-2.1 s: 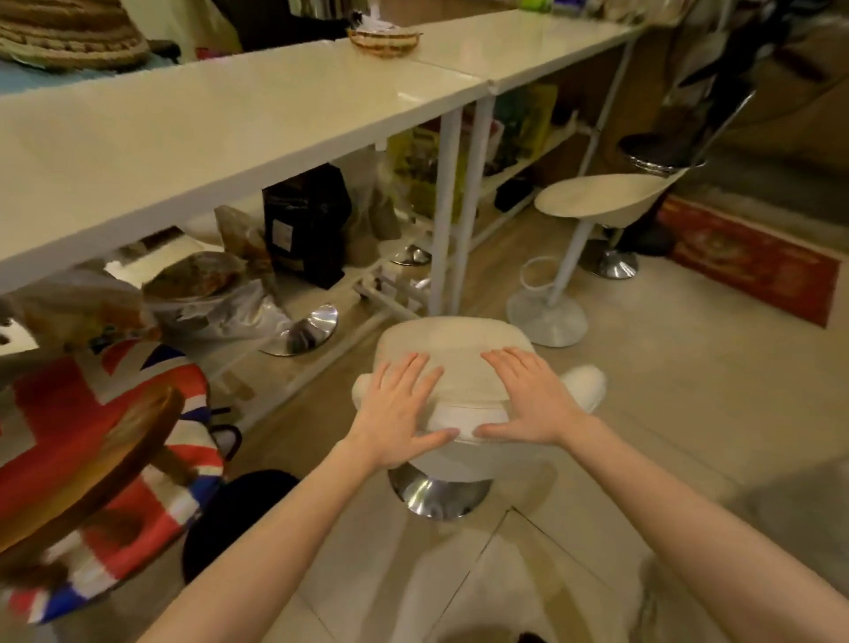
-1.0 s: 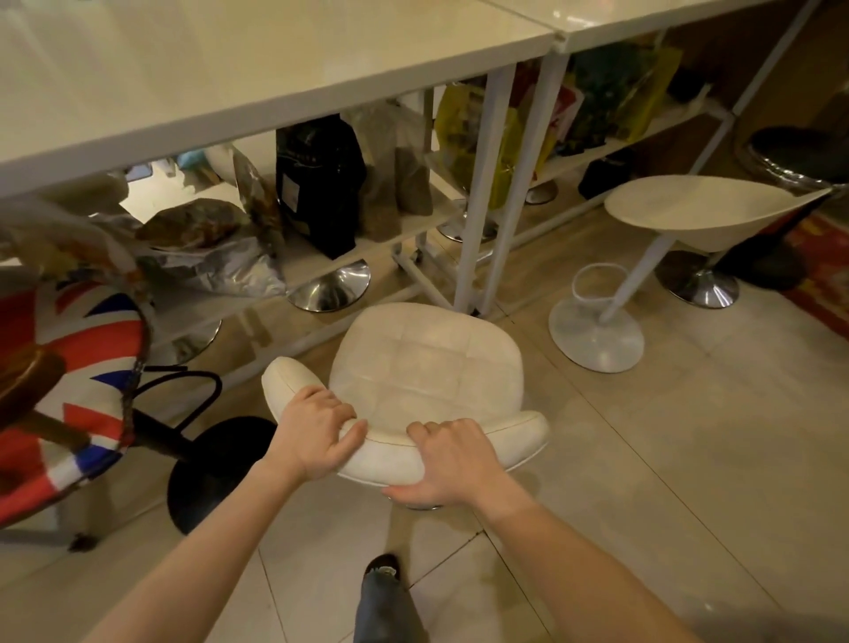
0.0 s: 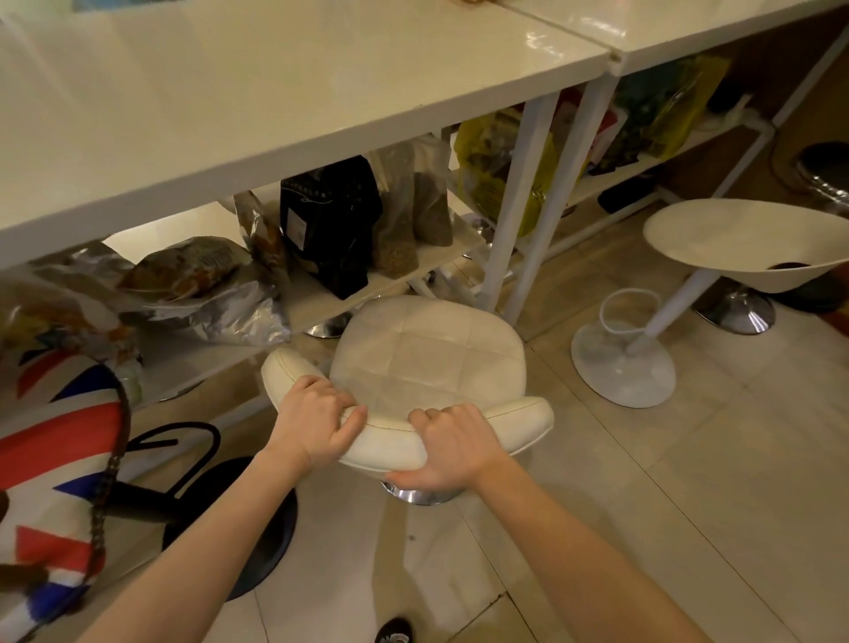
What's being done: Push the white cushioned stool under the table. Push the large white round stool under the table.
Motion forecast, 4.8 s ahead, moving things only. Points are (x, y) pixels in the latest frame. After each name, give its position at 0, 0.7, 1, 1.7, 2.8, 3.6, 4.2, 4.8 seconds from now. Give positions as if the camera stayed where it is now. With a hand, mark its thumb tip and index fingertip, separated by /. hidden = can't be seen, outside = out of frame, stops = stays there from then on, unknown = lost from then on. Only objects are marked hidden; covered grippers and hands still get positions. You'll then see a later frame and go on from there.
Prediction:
white cushioned stool: (423, 379) (438, 378) (448, 377) (435, 360) (476, 321) stops
left hand: (362, 403)/(347, 419) (426, 410)/(404, 436) (479, 410)/(463, 444) (481, 378)/(472, 412) (632, 266)/(604, 241) outside outside outside
right hand: (381, 471)/(417, 421) (466, 469)/(474, 411) (529, 451)/(516, 393) (533, 408)/(516, 360) (641, 292)/(628, 246) outside outside outside

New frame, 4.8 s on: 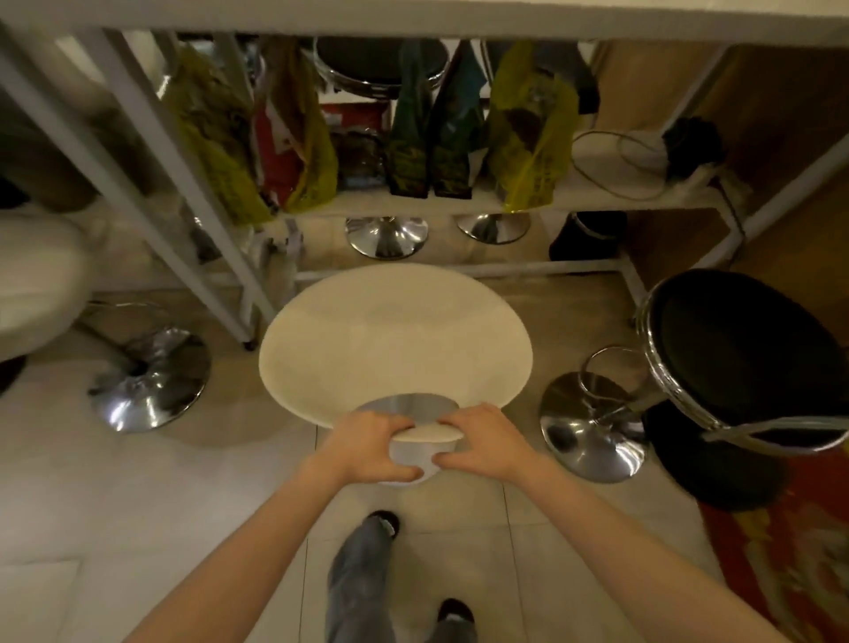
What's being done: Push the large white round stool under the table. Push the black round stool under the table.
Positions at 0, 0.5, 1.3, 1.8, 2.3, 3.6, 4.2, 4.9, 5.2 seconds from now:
large white round stool: (395, 351) (394, 349) (392, 306) (389, 273) (386, 259) (382, 249) (491, 234) stops
left hand: (425, 471)/(418, 432) (380, 468)/(377, 454) (371, 408)/(369, 389) (370, 358)/(369, 340) (370, 343)/(368, 323) (391, 301)/(380, 299) (628, 281)/(627, 221) outside outside
right hand: (433, 455)/(442, 431) (444, 423)/(433, 426) (437, 360)/(424, 361) (428, 321)/(415, 322) (424, 305)/(412, 305) (427, 302)/(421, 277) (619, 288)/(655, 216) outside outside

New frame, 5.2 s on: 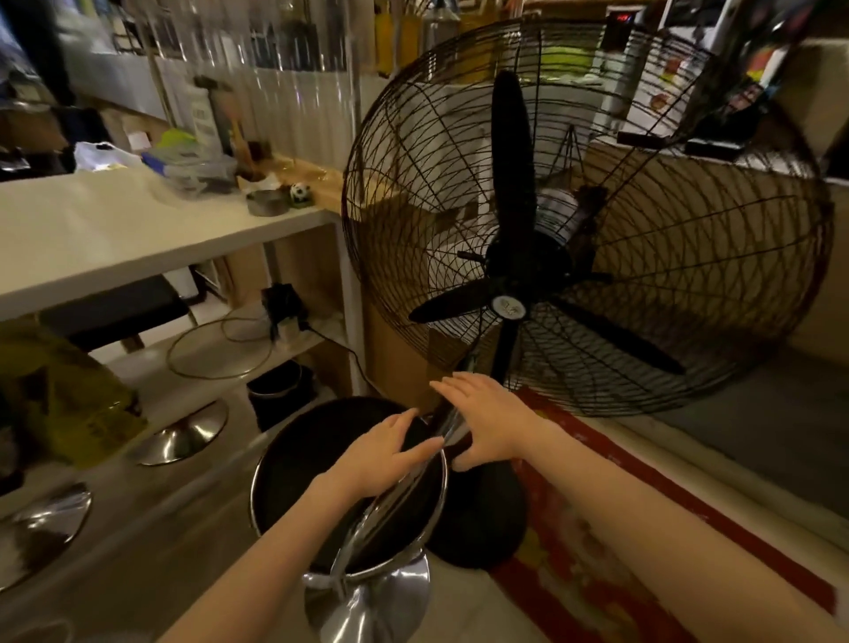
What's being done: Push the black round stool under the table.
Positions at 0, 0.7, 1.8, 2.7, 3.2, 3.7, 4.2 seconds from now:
black round stool with chrome backrest: (348, 485) (344, 482) (294, 463) (228, 422) stops
left hand: (444, 440)/(417, 404) (458, 468)/(424, 449) (331, 422)/(327, 415) (220, 374)/(217, 365) (221, 372)/(203, 367) (209, 379)/(196, 372) (215, 379)/(197, 372)
right hand: (446, 461)/(429, 376) (451, 434)/(429, 417) (362, 388)/(346, 382) (262, 349)/(248, 340) (255, 352)/(242, 349) (248, 357)/(236, 352) (248, 360)/(237, 351)

